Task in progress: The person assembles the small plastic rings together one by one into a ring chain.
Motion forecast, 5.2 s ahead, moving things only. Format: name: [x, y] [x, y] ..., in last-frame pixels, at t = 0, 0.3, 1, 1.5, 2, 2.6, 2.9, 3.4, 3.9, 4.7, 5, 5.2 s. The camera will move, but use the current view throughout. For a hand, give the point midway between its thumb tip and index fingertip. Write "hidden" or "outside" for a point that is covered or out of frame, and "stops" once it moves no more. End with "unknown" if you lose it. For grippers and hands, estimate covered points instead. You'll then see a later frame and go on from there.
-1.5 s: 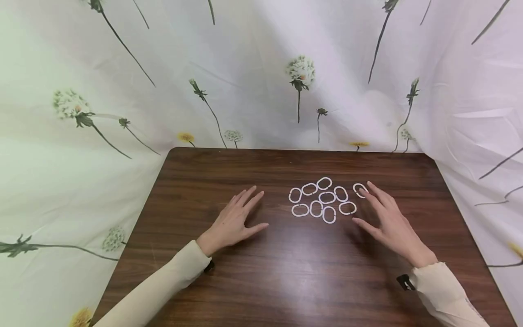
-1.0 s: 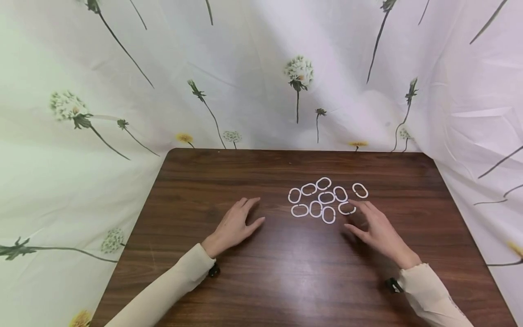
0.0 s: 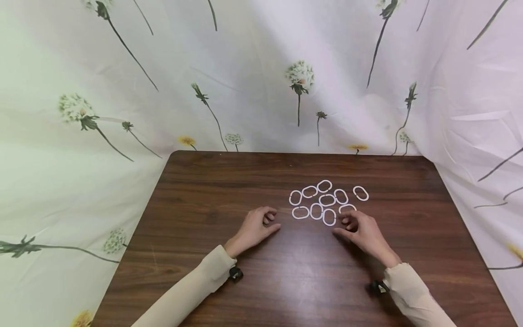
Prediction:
left hand: [268, 219] [273, 217] [282, 215] [284, 214] [287, 213] [287, 214] [286, 214] [285, 212] [282, 209] [279, 206] stops
right hand: [327, 223] [324, 222] [321, 218] [318, 217] [318, 218] [318, 219] [318, 219] [317, 218] [323, 215] [326, 212] [325, 210] [322, 210]

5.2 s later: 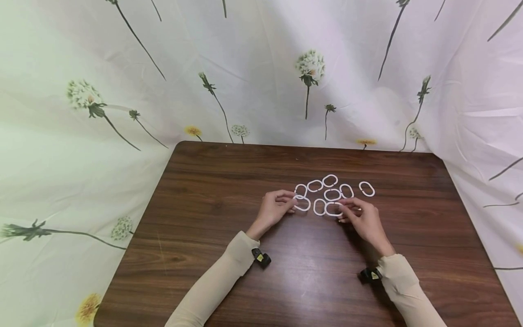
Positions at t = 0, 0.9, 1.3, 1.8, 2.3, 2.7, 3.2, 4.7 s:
white plastic ring: [302, 203] [304, 207] [307, 209] [310, 212] [313, 214] [313, 215] [314, 216] [316, 220]
white plastic ring: [334, 209] [329, 208] [325, 210] [322, 212] [321, 214] [321, 215] [321, 217] [319, 208]
left hand: [286, 198] [290, 202] [293, 203] [296, 206] [299, 207] [300, 209] [302, 211] [301, 213]
right hand: [328, 205] [324, 206] [320, 205] [316, 205] [315, 207] [314, 208] [314, 209] [315, 202]

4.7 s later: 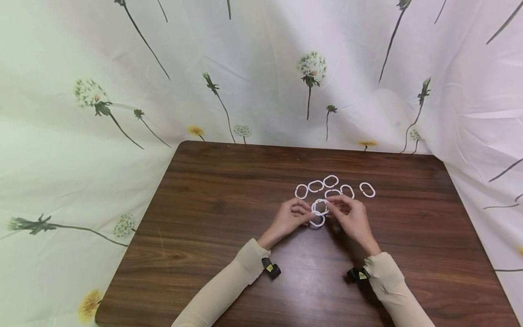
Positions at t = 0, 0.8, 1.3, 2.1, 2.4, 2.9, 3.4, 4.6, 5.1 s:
white plastic ring: [316, 220] [312, 217] [306, 214] [300, 211] [300, 211] [300, 213] [302, 214] [305, 218] [305, 218]
white plastic ring: [320, 208] [315, 207] [311, 207] [305, 204] [305, 204] [305, 205] [308, 206] [310, 210] [309, 211]
left hand: [302, 213] [299, 209] [294, 207] [288, 205] [287, 205] [288, 206] [290, 208] [292, 211] [292, 212]
right hand: [316, 202] [312, 203] [314, 204] [335, 205] [342, 205] [346, 204] [344, 203] [339, 205] [339, 211]

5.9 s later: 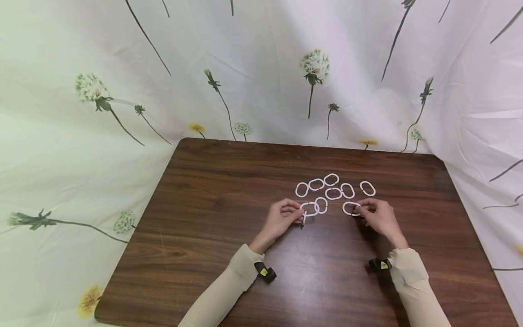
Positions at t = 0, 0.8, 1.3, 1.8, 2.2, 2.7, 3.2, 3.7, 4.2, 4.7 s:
white plastic ring: [304, 217] [305, 216] [306, 215] [307, 216] [308, 216] [310, 217] [314, 217] [320, 215] stops
white plastic ring: [352, 209] [349, 203] [344, 200] [335, 200] [329, 199] [326, 201] [322, 201] [320, 200] [320, 200] [315, 201]
right hand: [346, 206] [344, 203] [340, 201] [331, 202] [326, 201] [322, 204] [319, 204] [315, 204] [313, 205] [311, 206]

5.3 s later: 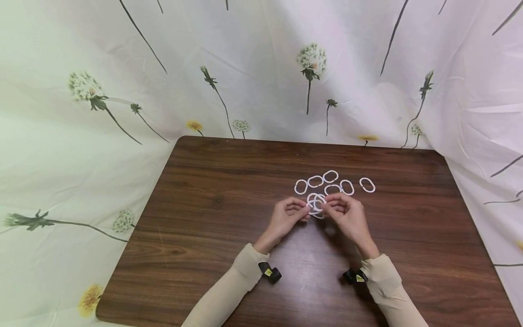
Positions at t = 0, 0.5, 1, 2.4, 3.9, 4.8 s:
white plastic ring: [316, 213] [316, 215] [308, 222] [301, 224] stops
white plastic ring: [315, 207] [314, 208] [312, 212] [304, 216] stops
white plastic ring: [316, 201] [317, 203] [317, 208] [310, 206] [303, 202] [303, 203]
left hand: [298, 208] [297, 209] [295, 206] [294, 204] [287, 203] [288, 205]

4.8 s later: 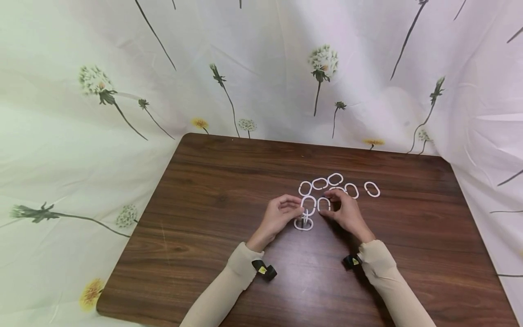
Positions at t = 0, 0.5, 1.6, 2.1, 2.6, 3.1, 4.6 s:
white plastic ring: [324, 205] [327, 210] [333, 215] [331, 213] [333, 208] [332, 205] [325, 202]
right hand: [311, 203] [312, 209] [325, 209] [325, 210] [327, 206] [327, 203] [320, 202]

